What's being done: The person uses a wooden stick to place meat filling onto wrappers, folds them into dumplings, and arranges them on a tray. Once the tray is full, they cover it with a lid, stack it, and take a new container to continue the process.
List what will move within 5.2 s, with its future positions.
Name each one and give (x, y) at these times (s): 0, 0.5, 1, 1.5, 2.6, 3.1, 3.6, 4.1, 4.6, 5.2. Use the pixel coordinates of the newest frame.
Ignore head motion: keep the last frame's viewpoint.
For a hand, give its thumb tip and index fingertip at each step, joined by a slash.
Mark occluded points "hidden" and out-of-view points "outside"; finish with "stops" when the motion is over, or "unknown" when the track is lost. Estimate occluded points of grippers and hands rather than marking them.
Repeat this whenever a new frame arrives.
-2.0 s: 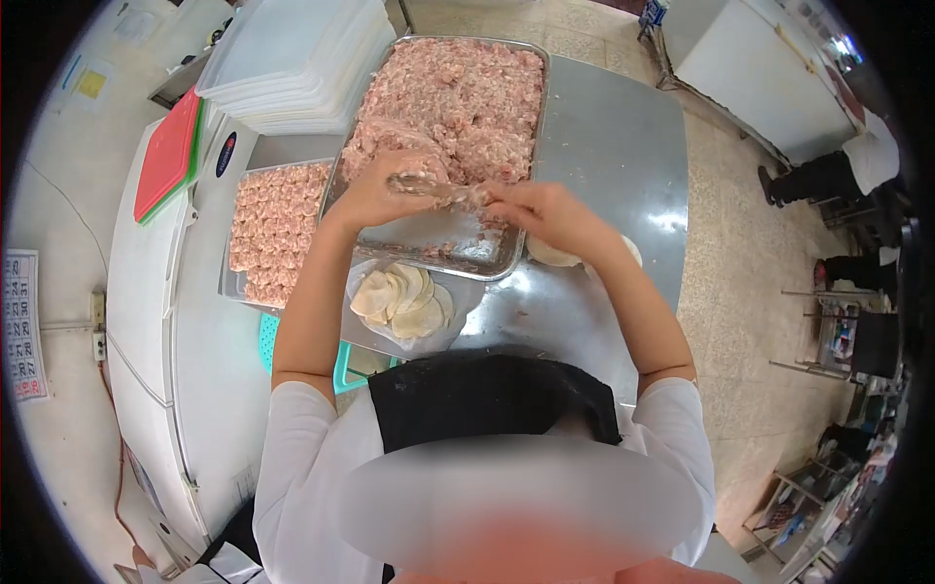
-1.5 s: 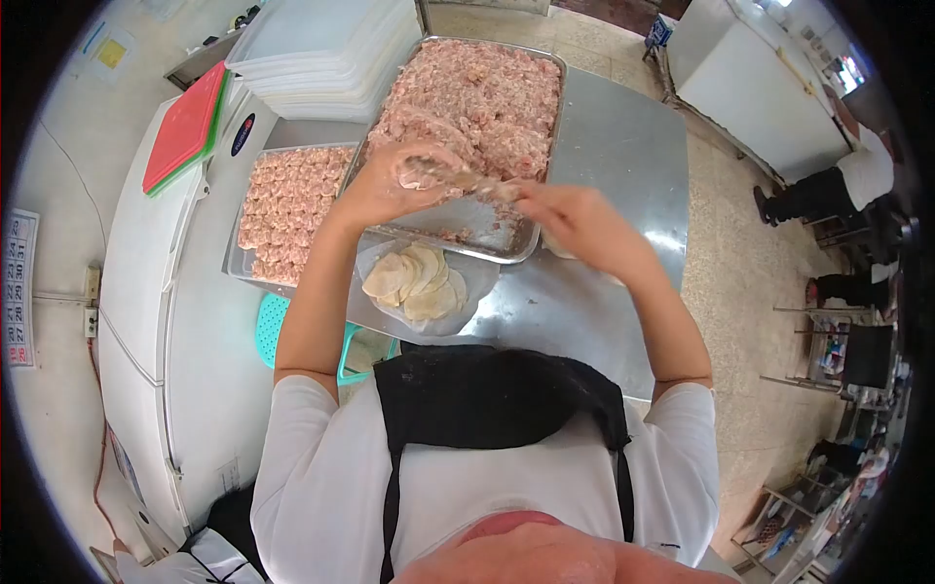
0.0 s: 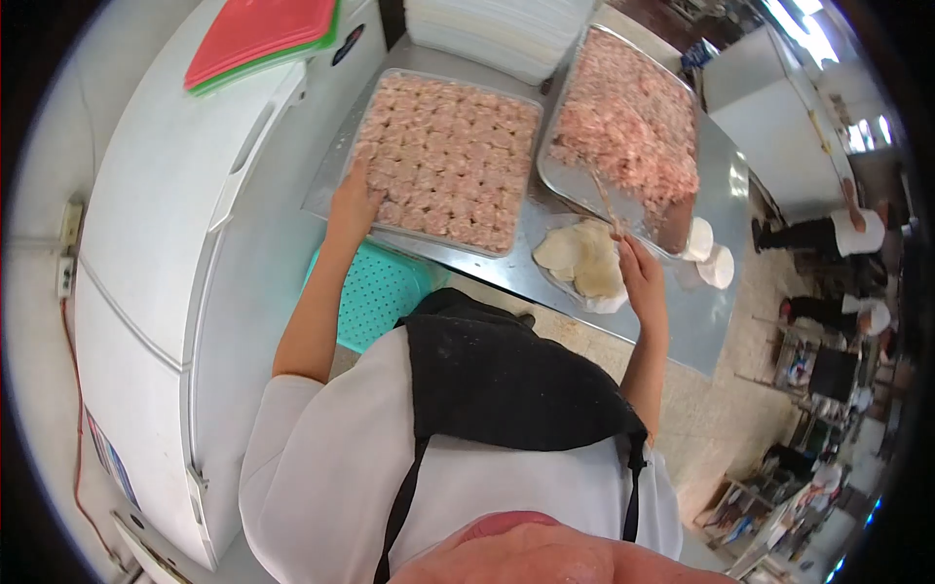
wooden spreading stick: (608, 204) (706, 200) (670, 244) (674, 234) (661, 218) (688, 205) (682, 209) (730, 207) (699, 198) (698, 218)
round dumpling wrapper: hidden hidden (607, 252) (607, 252) (610, 257) (641, 197) (641, 168) (699, 183) (666, 180) (674, 193)
left hand: (381, 195)/(366, 155) (416, 186)/(418, 158) (590, 267)/(594, 250) (613, 252)/(610, 238) (610, 256)/(613, 247) (643, 189)/(635, 180) (630, 134)/(642, 130) (714, 193)/(703, 153) (676, 202)/(678, 175) (689, 232)/(687, 195)
right hand: (621, 245)/(617, 236) (718, 211)/(720, 216) (691, 256)/(689, 258) (693, 246)/(692, 246) (678, 224)/(676, 230) (700, 218)/(684, 218) (702, 233)/(699, 215) (746, 230)/(732, 220) (714, 220)/(706, 203) (719, 251)/(711, 231)

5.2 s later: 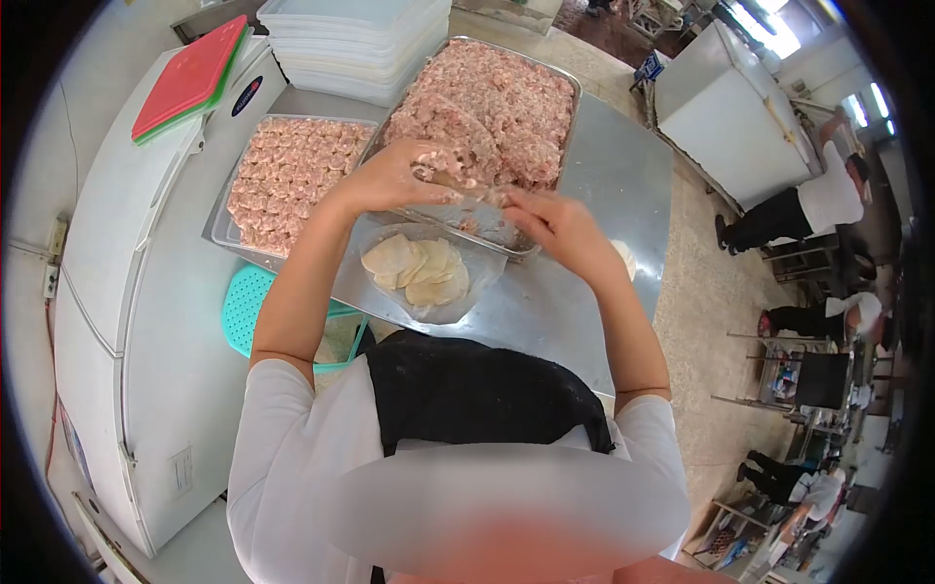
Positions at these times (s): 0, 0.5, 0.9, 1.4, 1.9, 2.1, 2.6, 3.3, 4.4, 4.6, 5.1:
wooden spreading stick: (470, 188) (333, 190) (262, 193) (295, 192) (352, 212) (369, 213) (387, 226) (505, 211) (508, 210) (483, 229) (476, 199)
round dumpling wrapper: (435, 168) (287, 179) (249, 185) (204, 193) (226, 212) (224, 214) (225, 208) (233, 214) stops
round dumpling wrapper: hidden hidden hidden hidden hidden hidden (389, 256) (389, 256) (388, 258) (375, 221) (398, 170)
left hand: (454, 206)/(464, 168) (303, 203)/(311, 163) (254, 210)/(256, 180) (206, 215)/(210, 187) (229, 231)/(223, 204) (224, 232)/(222, 204) (227, 232)/(224, 195) (238, 240)/(243, 206) (382, 240)/(382, 239) (359, 199)/(374, 191) (383, 151)/(400, 145)
right hand: (511, 223)/(505, 203) (370, 216)/(382, 200) (290, 220)/(302, 194) (306, 227)/(316, 207) (353, 250)/(361, 239) (368, 257)/(378, 243) (385, 272)/(391, 258) (519, 231)/(536, 238) (539, 207)/(543, 214) (508, 240)/(519, 242) (493, 210)/(496, 228)

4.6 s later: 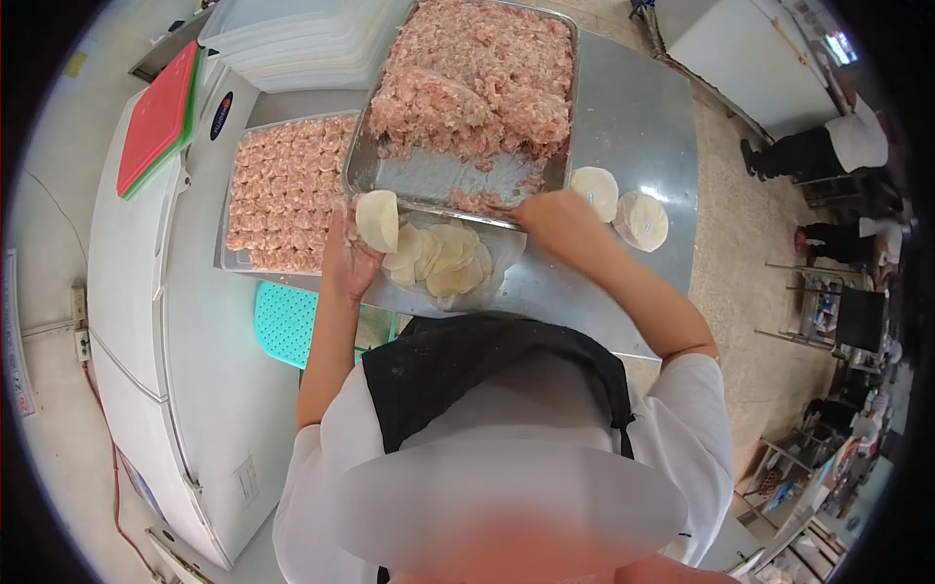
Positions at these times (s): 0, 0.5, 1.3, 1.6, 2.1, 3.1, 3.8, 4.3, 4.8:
wooden spreading stick: (494, 209) (479, 180) (456, 176) (474, 166) (512, 166) (421, 189) (367, 231) (401, 238) (496, 215)
round dumpling wrapper: (377, 220) (387, 162) (416, 147) (427, 133) (462, 151) (377, 171) (225, 248) (246, 251) (243, 257)
left hand: (351, 206)/(367, 193) (365, 150)/(383, 136) (361, 115)/(421, 110) (377, 103)/(420, 96) (489, 177)/(496, 144) (400, 202)/(399, 163) (225, 264)/(220, 232) (251, 255)/(243, 221) (260, 262)/(255, 235)
right hand: (523, 218)/(536, 217) (500, 191)/(508, 208) (499, 204)/(500, 181) (524, 198)/(521, 174) (558, 196)/(545, 177) (493, 209)/(492, 178) (386, 273)/(396, 251) (413, 277)/(422, 261) (521, 219)/(530, 223)

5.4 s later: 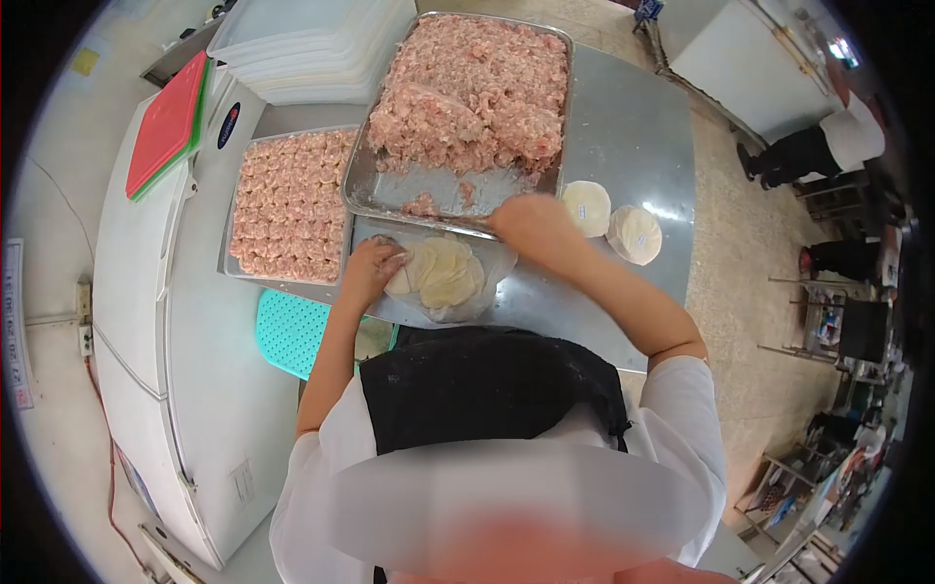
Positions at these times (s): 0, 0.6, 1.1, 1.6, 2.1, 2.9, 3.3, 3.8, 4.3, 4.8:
wooden spreading stick: (467, 219) (453, 216) (375, 206) (424, 181) (469, 178) (504, 157) (506, 142) (434, 195) (248, 255) (338, 236)
round dumpling wrapper: (400, 270) (341, 220) (299, 192) (354, 167) (404, 161) (442, 155) (451, 137) (403, 179) (283, 219) (242, 253)
left hand: (403, 261)/(404, 252) (320, 206)/(338, 196) (278, 187)/(290, 176) (338, 155)/(354, 150) (353, 135)/(404, 128) (472, 169)/(474, 110) (459, 152)/(456, 130) (427, 222)/(429, 167) (273, 248)/(268, 204) (227, 270)/(222, 248)
right hand: (506, 227)/(511, 228) (513, 216)/(516, 217) (425, 218)/(434, 221) (460, 204)/(467, 210) (508, 203)/(512, 192) (545, 190)/(536, 182) (559, 156)/(556, 141) (500, 220)/(501, 190) (328, 255)/(338, 231) (378, 267)/(390, 252)

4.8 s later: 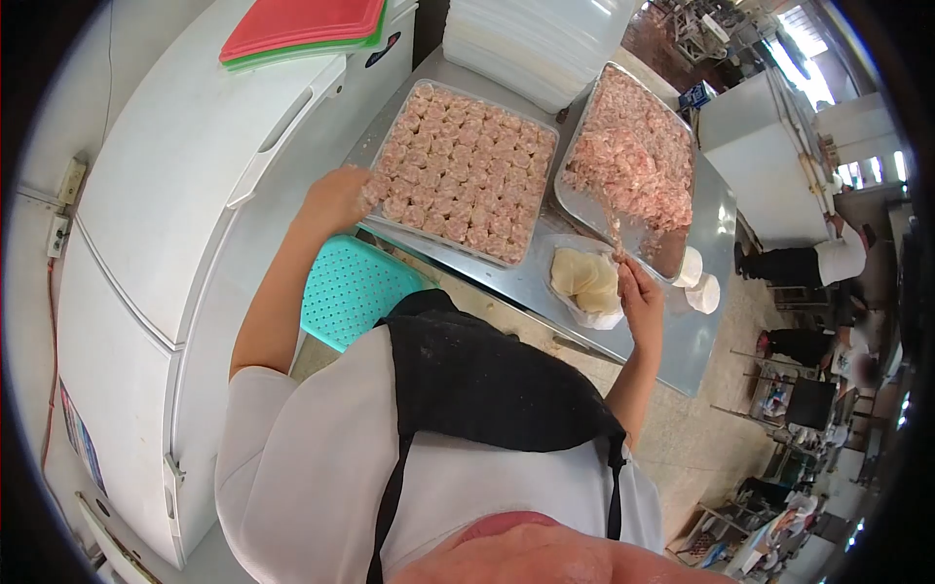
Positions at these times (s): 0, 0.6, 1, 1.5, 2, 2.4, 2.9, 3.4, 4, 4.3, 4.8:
wooden spreading stick: (615, 234) (623, 231) (698, 192) (643, 234) (627, 189) (654, 220) (644, 217) (659, 226) stops
translucent red plastic lid: (304, 20) (304, 20) (304, 20) (304, 20) (304, 20) (304, 20) (304, 20) (304, 20) (320, 14) (315, 18) (357, 36)
left hand: (365, 205)/(366, 176) (364, 200)/(382, 176) (460, 190)/(462, 160) (617, 191)/(630, 170) (577, 185)/(588, 163) (536, 249)/(528, 203) (501, 240)/(495, 189) (378, 66)/(370, 29) (241, 30)/(230, 38) (228, 34)/(222, 42) (231, 59)/(234, 53)
right hand: (619, 269)/(616, 259) (641, 260)/(641, 245) (727, 216)/(726, 223) (687, 247)/(690, 253) (669, 203)/(665, 204) (701, 237)/(706, 241) (679, 228)/(683, 234) (603, 165)/(602, 143) (496, 133)/(494, 117) (486, 136)/(483, 124) (510, 73)/(503, 67)

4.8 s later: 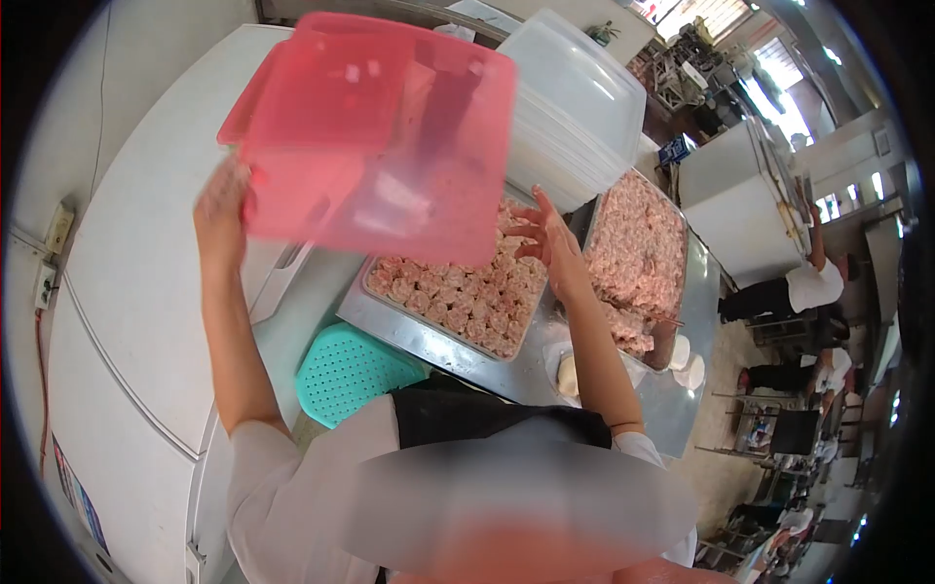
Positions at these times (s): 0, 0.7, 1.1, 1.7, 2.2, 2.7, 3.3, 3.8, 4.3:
translucent red plastic lid: (380, 139) (465, 251) (466, 255) (467, 263) (474, 254) (467, 263) (459, 269) (459, 262) (464, 257)
left hand: (244, 165)/(245, 149) (388, 231)/(389, 217) (388, 234)/(386, 222) (449, 143)/(439, 153) (398, 223)/(403, 202) (389, 239)/(393, 220) (385, 234)/(389, 216) stops
right hand: (545, 214)/(533, 194) (531, 219)/(546, 192) (512, 211)/(527, 193) (513, 211)/(526, 191) (462, 350)/(467, 296) (526, 219)/(542, 205) (535, 206)/(534, 225) (474, 179)/(483, 190) (610, 150)/(625, 135)

